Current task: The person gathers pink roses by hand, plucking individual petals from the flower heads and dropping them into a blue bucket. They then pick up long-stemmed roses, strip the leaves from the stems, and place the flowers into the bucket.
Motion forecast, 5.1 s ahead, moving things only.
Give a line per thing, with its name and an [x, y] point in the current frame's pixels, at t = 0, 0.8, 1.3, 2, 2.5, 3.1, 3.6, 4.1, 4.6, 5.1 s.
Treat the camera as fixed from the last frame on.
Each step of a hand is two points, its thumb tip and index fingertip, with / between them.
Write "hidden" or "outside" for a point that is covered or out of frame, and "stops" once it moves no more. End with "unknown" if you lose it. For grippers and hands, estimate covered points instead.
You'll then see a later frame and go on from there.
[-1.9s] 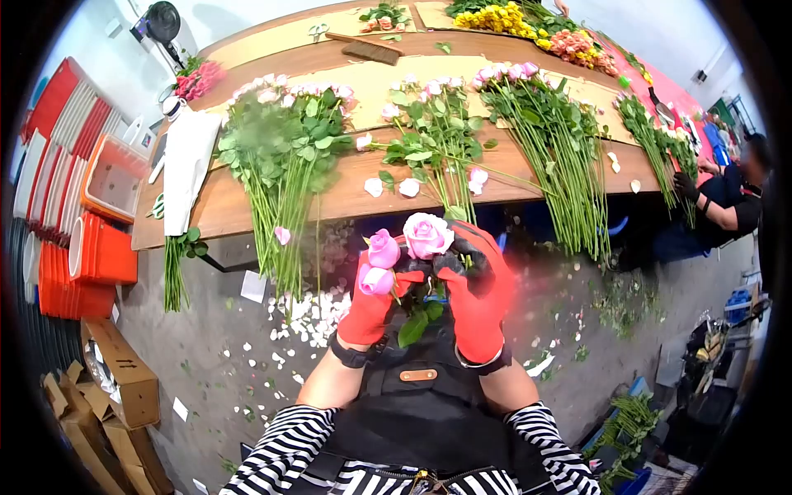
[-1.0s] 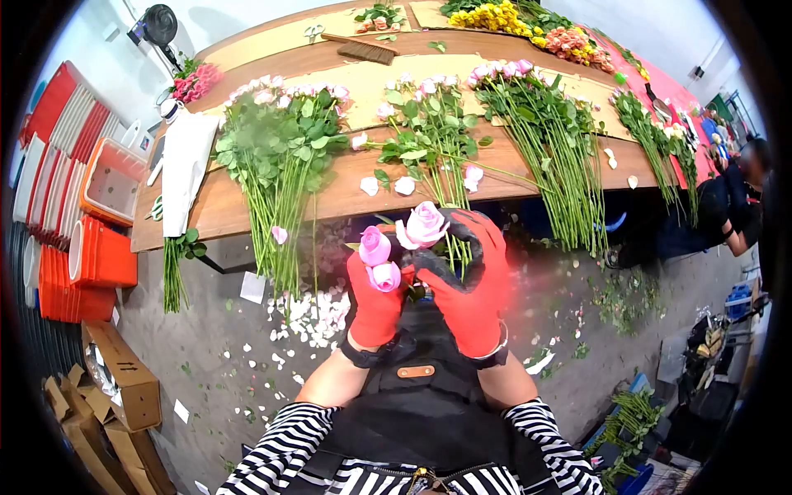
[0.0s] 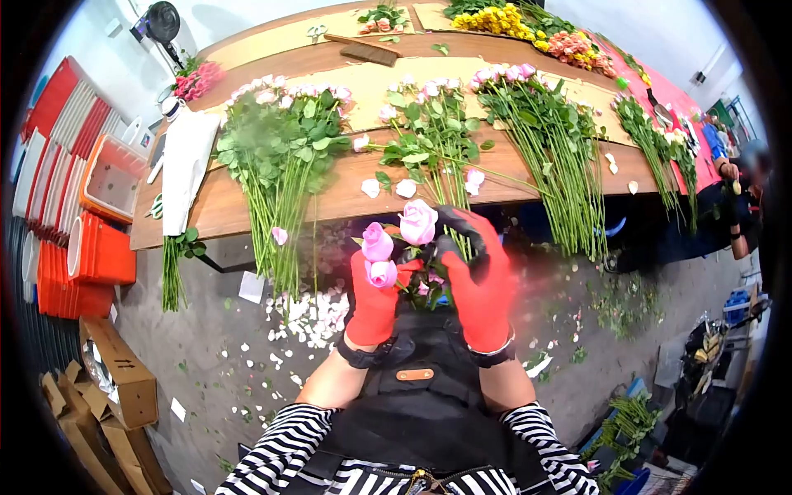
bunch of pink roses: [396, 251] [391, 249] [401, 253] [400, 254] [402, 257] [396, 254] [397, 254] [347, 239] [329, 225] [319, 210]
left hand: [398, 261]/[388, 229] [393, 258]/[377, 230] [416, 268]/[402, 232] [414, 263]/[394, 236] [421, 273]/[416, 239] [404, 260]/[394, 230] [411, 264]/[404, 234] [343, 236]/[346, 216] [325, 206]/[331, 195] [313, 195]/[317, 173]
right hand: [444, 253]/[454, 219] [456, 246]/[476, 208] [446, 248]/[451, 227] [433, 254]/[446, 231] [432, 262]/[445, 221] [447, 253]/[471, 217] [445, 252]/[456, 230] [494, 192]/[508, 163] [483, 210]/[485, 199] [449, 295]/[452, 276]

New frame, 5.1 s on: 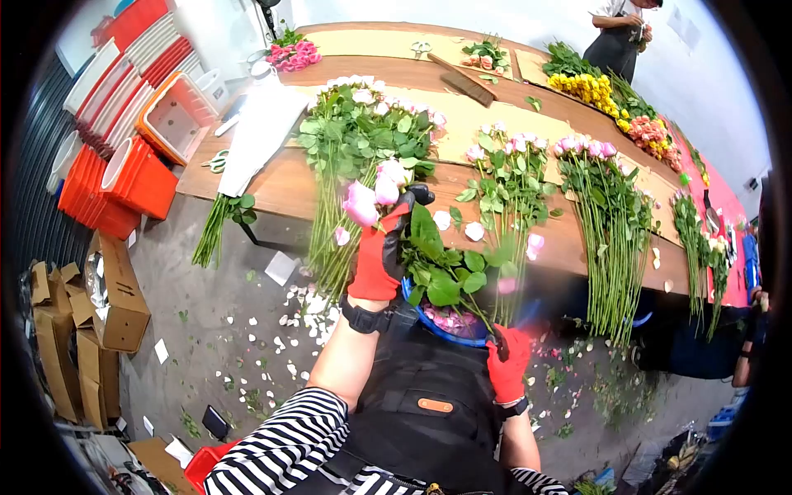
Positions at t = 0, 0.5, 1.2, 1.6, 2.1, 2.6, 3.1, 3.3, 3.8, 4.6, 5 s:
bunch of pink roses: [415, 235] [459, 298] [468, 297] [459, 292] [473, 300] [466, 294] [468, 295] [470, 296] [468, 300] [438, 285] [412, 262]
left hand: [415, 220]/[422, 200] [455, 300]/[468, 265] [474, 312]/[478, 286] [468, 305]/[466, 273] [485, 311]/[485, 283] [470, 302]/[467, 273] [470, 301]/[469, 272] [469, 301]/[466, 274] [470, 301]/[475, 277] [435, 266]/[435, 246] [417, 253]/[418, 216]
right hand: [488, 344]/[497, 328] [495, 319]/[524, 271] [516, 300]/[511, 283] [529, 296]/[551, 269] [517, 304]/[528, 284] [495, 307]/[517, 283] [500, 308]/[527, 283] [502, 308]/[529, 291] [512, 306]/[529, 273] [461, 322]/[499, 263] [430, 323]/[440, 291]

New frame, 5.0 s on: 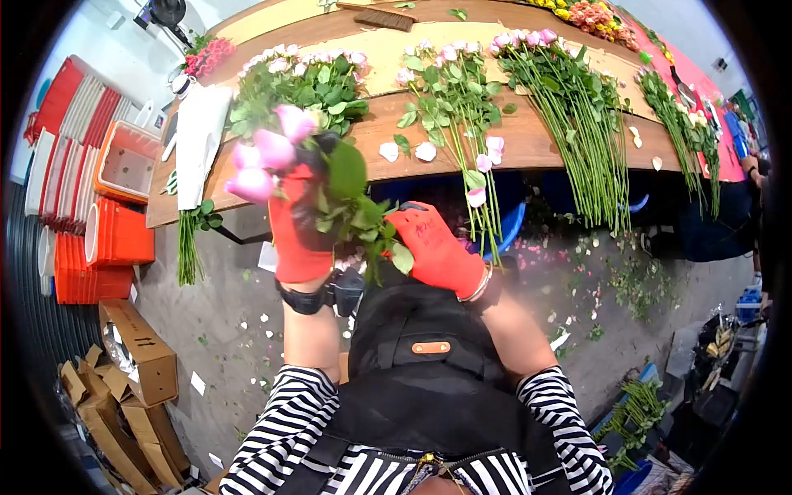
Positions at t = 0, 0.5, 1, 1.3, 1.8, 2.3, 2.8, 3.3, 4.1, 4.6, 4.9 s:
bunch of pink roses: [340, 198] [336, 176] [300, 180] [308, 189] [296, 183] [337, 152] [342, 146] [309, 139] [477, 101] [591, 104] [559, 94]
left hand: [335, 186]/[321, 149] [320, 145]/[308, 106] [242, 136]/[243, 102] [226, 149]/[262, 114] [269, 142]/[255, 111] [319, 132]/[321, 100] [322, 107]/[309, 86] [286, 100]/[270, 77] [345, 94]/[377, 84] [359, 188]/[381, 184] [368, 211]/[384, 203]
right hand: [391, 256]/[387, 219] [388, 223]/[379, 181] [439, 274]/[430, 254] [429, 283]/[424, 174] [453, 253]/[448, 216] [386, 238]/[362, 219] [401, 260]/[375, 237] [429, 334]/[404, 298] [538, 229]/[548, 199] [621, 172]/[632, 154] [580, 152]/[589, 139]

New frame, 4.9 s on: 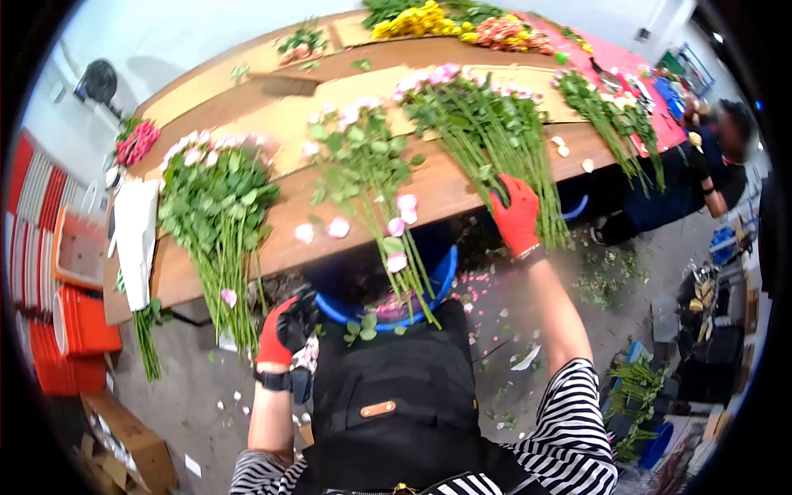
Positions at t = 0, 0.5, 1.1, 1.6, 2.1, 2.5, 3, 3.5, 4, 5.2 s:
small bunch of long-stemmed pink roses: hidden hidden [307, 207] [283, 266] [189, 277] [311, 305] [320, 304] [328, 311] [327, 312] [321, 308]
left hand: [290, 303]/[304, 291] [319, 305]/[327, 292] [271, 256]/[267, 233] [251, 276]/[244, 255] [189, 297]/[180, 273] [312, 325]/[302, 301] [328, 334]/[305, 304] [335, 334]/[313, 309] [339, 334]/[313, 314] [315, 335]/[303, 310]
right hand: [492, 195]/[500, 178] [370, 250]/[379, 228] [375, 299]/[375, 277] [378, 319]/[368, 297] [401, 310]/[398, 277] [327, 339]/[326, 288] [354, 301]/[352, 279] [342, 323]/[346, 297] [339, 330]/[343, 300] [371, 312]/[377, 292]

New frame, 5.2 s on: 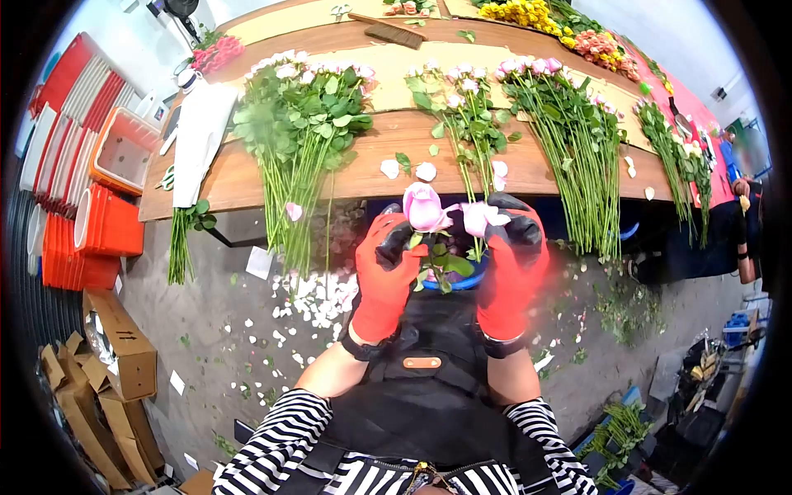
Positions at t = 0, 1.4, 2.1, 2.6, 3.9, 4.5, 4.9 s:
small bunch of long-stemmed pink roses: [427, 225] [440, 225] [428, 225] [426, 221] [384, 218] [356, 188] [339, 157]
left hand: [411, 252]/[408, 223] [440, 256]/[426, 230] [430, 248]/[408, 227] [428, 245]/[411, 223] [374, 226]/[365, 201] [340, 152]/[348, 139] [326, 135]/[323, 121]
right hand: [490, 233]/[501, 216] [451, 246]/[470, 225] [443, 258]/[466, 224] [462, 236]/[485, 211] [466, 190]/[473, 178] [476, 223]/[493, 200] [453, 293]/[454, 272]

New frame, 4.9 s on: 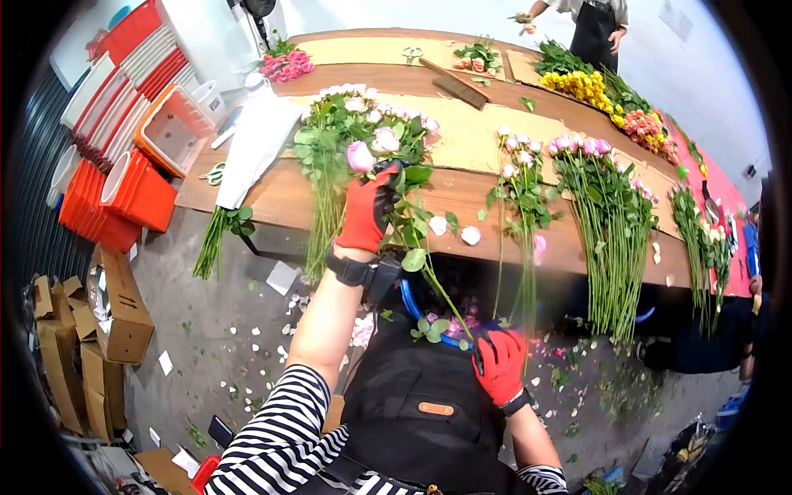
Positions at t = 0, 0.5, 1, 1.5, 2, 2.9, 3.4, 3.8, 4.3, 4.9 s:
small bunch of long-stemmed pink roses: [402, 210] [429, 251] [401, 261] [428, 297] [441, 289] [456, 298] [465, 308] [460, 301] [467, 309] [473, 308]
left hand: [394, 186]/[392, 171] [413, 258]/[414, 238] [396, 265]/[397, 246] [438, 297]/[447, 281] [445, 309]/[437, 268] [456, 317]/[454, 293] [470, 321]/[470, 294] [465, 320]/[463, 288] [473, 320]/[478, 306] [471, 327]/[474, 300]
right hand: [476, 354]/[483, 336] [454, 307]/[474, 265] [478, 322]/[494, 294] [479, 317]/[467, 300] [484, 314]/[511, 273] [510, 299]/[521, 278] [486, 315]/[518, 290] [485, 325]/[509, 308] [511, 324]/[531, 285] [515, 305]/[517, 286]

